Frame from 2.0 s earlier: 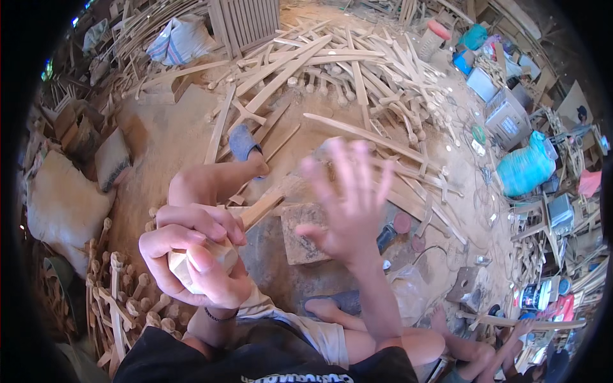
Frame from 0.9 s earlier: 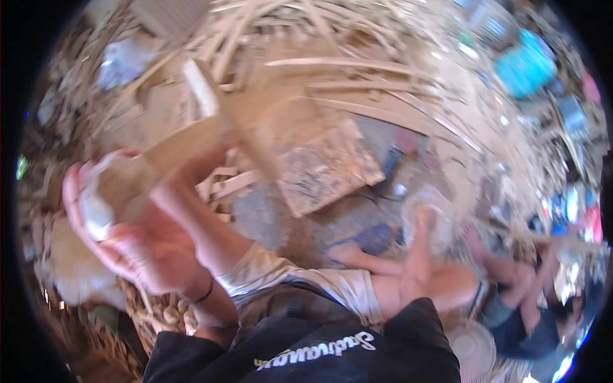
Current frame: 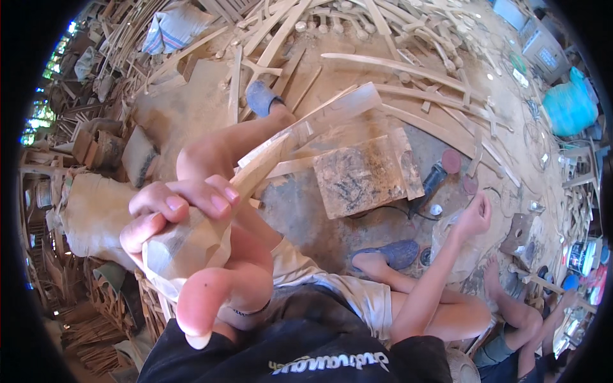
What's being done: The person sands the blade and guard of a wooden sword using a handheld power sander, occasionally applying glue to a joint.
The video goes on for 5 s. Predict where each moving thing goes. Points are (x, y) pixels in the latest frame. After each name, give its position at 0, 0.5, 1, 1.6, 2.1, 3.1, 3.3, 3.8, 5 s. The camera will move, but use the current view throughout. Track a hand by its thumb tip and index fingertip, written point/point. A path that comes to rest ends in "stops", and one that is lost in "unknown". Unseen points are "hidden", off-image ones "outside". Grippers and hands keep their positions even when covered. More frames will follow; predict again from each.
wooden sword: (285, 140) (274, 135) (285, 135) (314, 125) (296, 138) (265, 144) (265, 141) (261, 142) (277, 104)
small white glue bottle: (436, 210) (436, 210) (436, 210) (443, 210) (446, 211) (350, 175) (347, 174) (346, 181) (444, 203)
left hand: (187, 356)/(154, 214) (191, 337)/(162, 208) (184, 322)/(167, 204) (182, 193)/(115, 164) (166, 218)/(155, 194) (226, 264)/(178, 247) (224, 263)/(177, 246) (195, 254)/(163, 227) (128, 157)/(138, 141)
right hand: (481, 194)/(482, 193) (341, 150)/(337, 111) (361, 153)/(342, 102) (434, 198)/(449, 194) (454, 205)/(461, 208) (334, 175)/(360, 170) (333, 175)/(357, 169) (333, 183)/(354, 176) (449, 221)/(457, 219)

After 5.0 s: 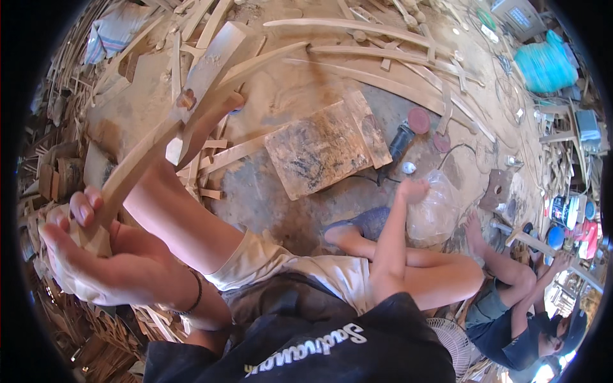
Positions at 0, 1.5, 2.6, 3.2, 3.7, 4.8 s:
wooden sword: (187, 110) (108, 115) (148, 89) (215, 72) (180, 66) (192, 167)
handheld power sander: (402, 140) (402, 140) hidden (421, 136) (426, 154) (393, 146)
left hand: (58, 233)/(61, 209) (94, 140)/(90, 140) (104, 132)/(95, 140) (162, 224)/(154, 208) (131, 169)/(109, 162) (179, 221)/(153, 238)
right hand: (415, 183)/(423, 180) (200, 62)/(202, 27) (361, 67)/(393, 51) (404, 143)/(411, 150) (410, 160)/(413, 155) (363, 172)/(447, 131)

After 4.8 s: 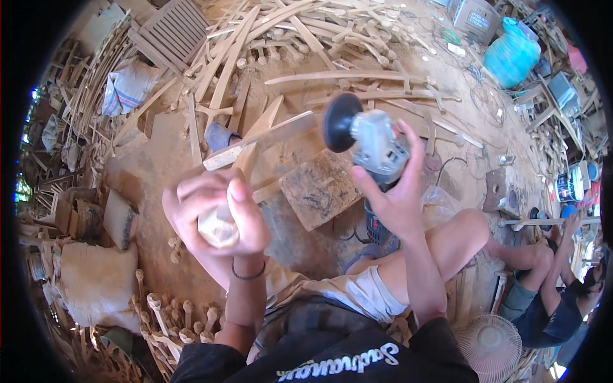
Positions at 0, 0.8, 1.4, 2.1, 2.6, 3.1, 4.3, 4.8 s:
wooden sword: (251, 144) (283, 161) (290, 159) (291, 159) (299, 162) (302, 151) (302, 165) (313, 163)
handheld power sander: (378, 153) (337, 164) (349, 160) (353, 163) (361, 163) (386, 151) (344, 167) (360, 165)
left hand: (237, 178)/(216, 189) (289, 213)/(268, 224) (275, 203)/(250, 212) (254, 199)/(237, 209) (265, 204)/(242, 211) (290, 241)/(204, 193) (295, 266)/(308, 260) (292, 263)/(306, 259)
right hand: (356, 168)/(404, 123) (320, 190)/(347, 135) (327, 186)/(360, 130) (328, 188)/(361, 136) (332, 188)/(365, 136) (360, 170)/(401, 125) (326, 194)/(349, 141) (330, 190)/(363, 135)

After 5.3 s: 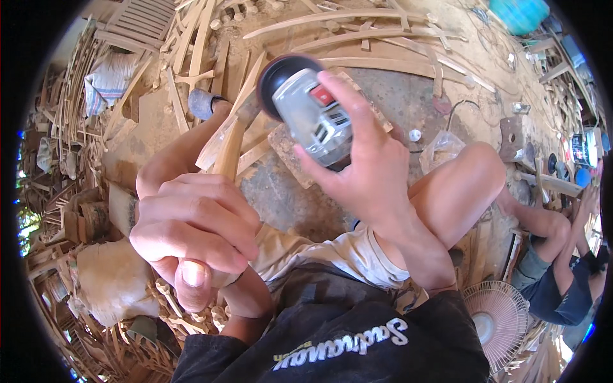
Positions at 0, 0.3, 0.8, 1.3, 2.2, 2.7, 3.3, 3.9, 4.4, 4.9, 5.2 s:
wooden sword: (238, 122) (239, 116) (198, 116) (225, 128) (304, 132) (305, 130) (300, 137) (306, 130) (307, 139) (304, 136) (278, 130)
handheld power sander: (313, 115) (330, 106) (322, 98) (404, 118) (353, 149) (350, 149) (403, 129) (302, 169) (352, 157) (387, 143) (405, 128)
left hand: (209, 280)/(232, 261) (210, 279)/(234, 262) (167, 331)/(175, 292) (224, 208)/(224, 194) (330, 209)/(324, 209) (329, 207)/(317, 208) (322, 199)/(321, 199) (325, 200)/(316, 201) (323, 204)/(313, 204) (316, 178)/(316, 186) (273, 150)/(290, 167)
right hand: (305, 152)/(327, 78) (319, 141)/(344, 74) (306, 132)/(345, 63) (385, 107)/(425, 78) (346, 163)/(361, 126) (346, 164)/(360, 132) (388, 132)/(418, 104) (306, 185)/(304, 151) (352, 176)/(357, 140) (376, 152)/(396, 122) (390, 123)/(427, 102)

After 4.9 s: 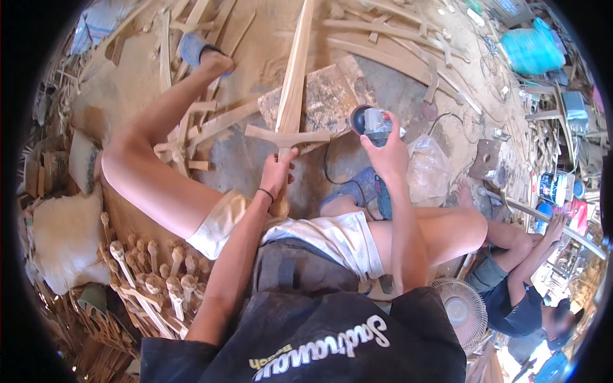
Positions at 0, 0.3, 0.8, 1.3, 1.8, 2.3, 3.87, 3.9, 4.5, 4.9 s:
wooden sword: (290, 107) (275, 94) (288, 108) (307, 116) (322, 118) (324, 118) (319, 115) (319, 114) (312, 121) (319, 114)
handheld power sander: (377, 132) (402, 122) (441, 157) (360, 121) (312, 147) (304, 144) (313, 143) (309, 144) (381, 107) (293, 132)
left hand: (294, 152)/(291, 161) (265, 113)/(276, 135) (270, 151)/(257, 141) (279, 141)/(266, 136) (289, 157)/(269, 161) (291, 159)/(270, 162) (282, 155)/(259, 157) stops
right hand: (365, 138)/(390, 114) (391, 113)/(427, 104) (465, 130)/(476, 127) (346, 129)/(378, 102) (310, 166)/(317, 130) (302, 167)/(307, 128) (306, 164)/(319, 127) (304, 164)/(317, 127) (368, 113)/(391, 95) (296, 150)/(303, 117)

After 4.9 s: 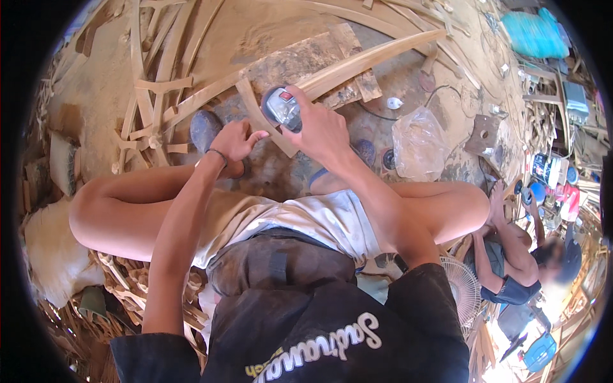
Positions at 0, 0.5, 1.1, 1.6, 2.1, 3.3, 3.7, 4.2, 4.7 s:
wooden sword: (311, 86) (300, 97) (302, 91) (282, 104) (286, 101) (270, 97) (246, 104) (251, 99) (253, 72)
handheld power sander: (284, 108) (353, 78) (384, 74) (359, 84) (429, 91) (434, 92) (332, 94) (433, 91) (433, 90)
left hand: (270, 133)/(245, 140) (269, 135)/(248, 136) (264, 118)/(242, 128) (230, 130)/(215, 140) (231, 125)/(216, 129) (194, 129)/(177, 141) (172, 139)/(156, 156) (168, 137)/(154, 155) (197, 120)/(196, 107)
right hand: (287, 128)/(295, 91) (346, 94)/(365, 65) (372, 84)/(399, 71) (352, 98)/(379, 84) (417, 85)/(443, 89) (422, 87)/(449, 93) (334, 116)/(357, 93) (422, 88)/(449, 94) (426, 71)/(448, 75)

